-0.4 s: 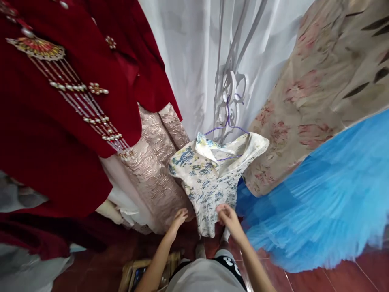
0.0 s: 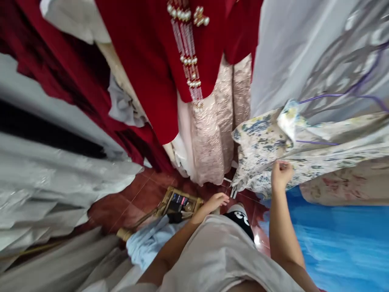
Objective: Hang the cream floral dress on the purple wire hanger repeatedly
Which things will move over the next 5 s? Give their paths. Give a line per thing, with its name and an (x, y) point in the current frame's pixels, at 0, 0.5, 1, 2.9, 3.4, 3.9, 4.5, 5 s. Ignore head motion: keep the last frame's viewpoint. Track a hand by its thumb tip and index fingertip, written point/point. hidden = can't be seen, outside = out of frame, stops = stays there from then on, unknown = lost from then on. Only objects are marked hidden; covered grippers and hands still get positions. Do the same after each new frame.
cream floral dress: (286, 150) (280, 149) (286, 152) (277, 152) (286, 143) (309, 159) (315, 149) (284, 148)
left hand: (229, 196)/(228, 200) (246, 206)/(246, 210) (265, 190)/(265, 193) (266, 163)/(260, 165) (273, 175)/(267, 180) (288, 170)/(284, 175) (338, 77)/(320, 90) (233, 128)/(233, 132)
right hand: (274, 159)/(279, 164) (270, 166)/(272, 167) (275, 159)/(276, 159) (276, 163)/(274, 169) (332, 118)/(320, 128) (361, 105)/(347, 123) (311, 134)/(314, 145) (279, 158)/(279, 162)

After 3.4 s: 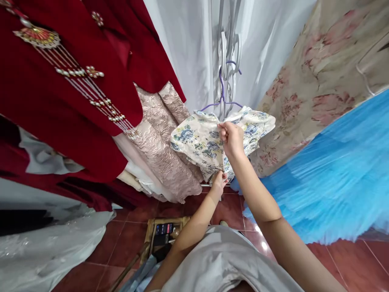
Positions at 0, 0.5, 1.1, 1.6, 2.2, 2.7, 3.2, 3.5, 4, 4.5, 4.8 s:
cream floral dress: (216, 144) (226, 152) (221, 145) (214, 148) (239, 149) (252, 194) (247, 216) (236, 200) (222, 163) (214, 157) (208, 157)
purple wire hanger: (222, 102) (222, 102) (222, 102) (222, 102) (222, 102) (222, 102) (222, 102) (222, 102) (222, 102) (222, 102) (227, 114)
left hand: (225, 170)/(222, 175) (223, 164)/(223, 168) (204, 99)/(203, 107) (170, 145)/(174, 147) (210, 170)/(212, 170) (251, 199)/(253, 193) (242, 205)/(240, 200) (219, 186)/(216, 183) (185, 151)/(184, 153) (186, 137)/(191, 138) (194, 121)/(198, 120)
right hand: (221, 122)/(219, 129) (226, 112)/(227, 123) (218, 134)/(223, 141) (214, 157)/(216, 160) (209, 174)/(209, 162) (249, 203)/(255, 206) (256, 211)/(268, 212) unknown

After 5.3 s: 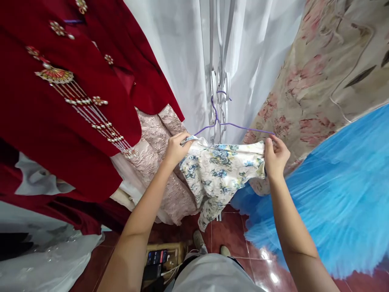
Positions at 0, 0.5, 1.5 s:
left hand: (192, 140)/(192, 143) (197, 153)/(191, 157) (194, 137)/(196, 138)
right hand: (268, 142)/(268, 138) (267, 138)/(281, 128) (280, 154)/(284, 144)

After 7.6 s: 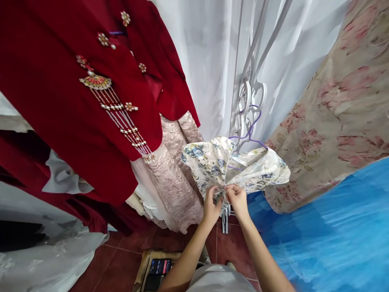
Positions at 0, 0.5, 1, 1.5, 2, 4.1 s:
cream floral dress: (230, 169) (244, 180) (256, 194) (241, 176) (229, 184) (247, 199)
left hand: (221, 199)/(219, 191) (245, 208)/(244, 214) (244, 172)/(245, 161) (218, 132)/(218, 134) (197, 172)/(198, 173) (213, 172)/(212, 176)
right hand: (224, 186)/(226, 192) (249, 167)/(250, 178) (259, 157)/(258, 165) (240, 177)/(242, 186) (225, 197)/(227, 196) (293, 181)/(294, 177)

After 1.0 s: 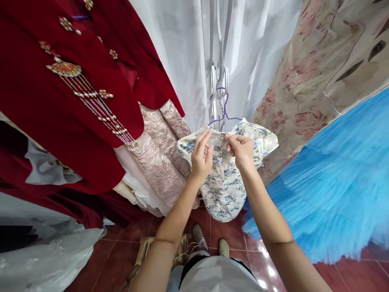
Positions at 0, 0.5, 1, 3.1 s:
cream floral dress: (225, 166) (214, 154) (209, 165) (222, 174)
left hand: (215, 149)/(216, 140) (189, 115)/(191, 117) (178, 156)/(181, 158) (189, 152)/(190, 157)
right hand: (226, 135)/(227, 142) (216, 157)/(218, 164) (207, 177)/(209, 177) (261, 156)/(263, 154)

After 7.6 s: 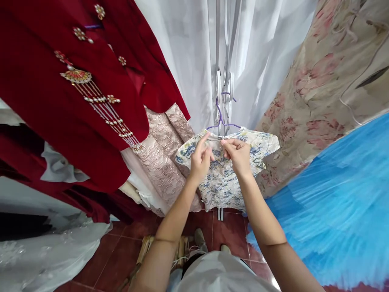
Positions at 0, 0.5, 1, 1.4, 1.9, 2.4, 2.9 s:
cream floral dress: (225, 164) (221, 161) (213, 173) (216, 207) (249, 199) (220, 186) (206, 163)
purple wire hanger: (221, 125) (221, 125) (221, 125) (221, 125) (221, 125) (221, 125) (210, 123)
left hand: (213, 150)/(214, 143) (183, 121)/(186, 126) (180, 165)/(179, 172) (220, 184)/(219, 177) (221, 192)/(216, 198) (182, 173)/(187, 176) (164, 134)/(172, 125)
right hand: (222, 141)/(222, 146) (215, 161)/(217, 167) (210, 179)/(212, 176) (221, 191)/(219, 196) (276, 162)/(270, 157) (233, 138)/(241, 147) (233, 141)/(244, 150)

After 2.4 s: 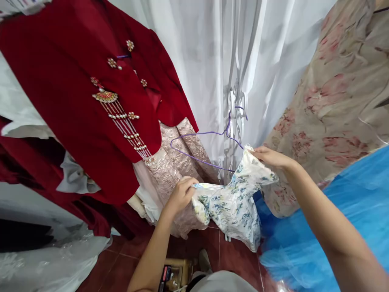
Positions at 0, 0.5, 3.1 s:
cream floral dress: (234, 203) (218, 177) (231, 174)
purple wire hanger: (216, 146) (221, 136) (239, 145)
left hand: (193, 186)/(198, 190) (176, 146)/(183, 137) (221, 209)/(221, 213)
right hand: (247, 152)/(254, 161) (246, 155)/(257, 165) (222, 174)/(223, 180)

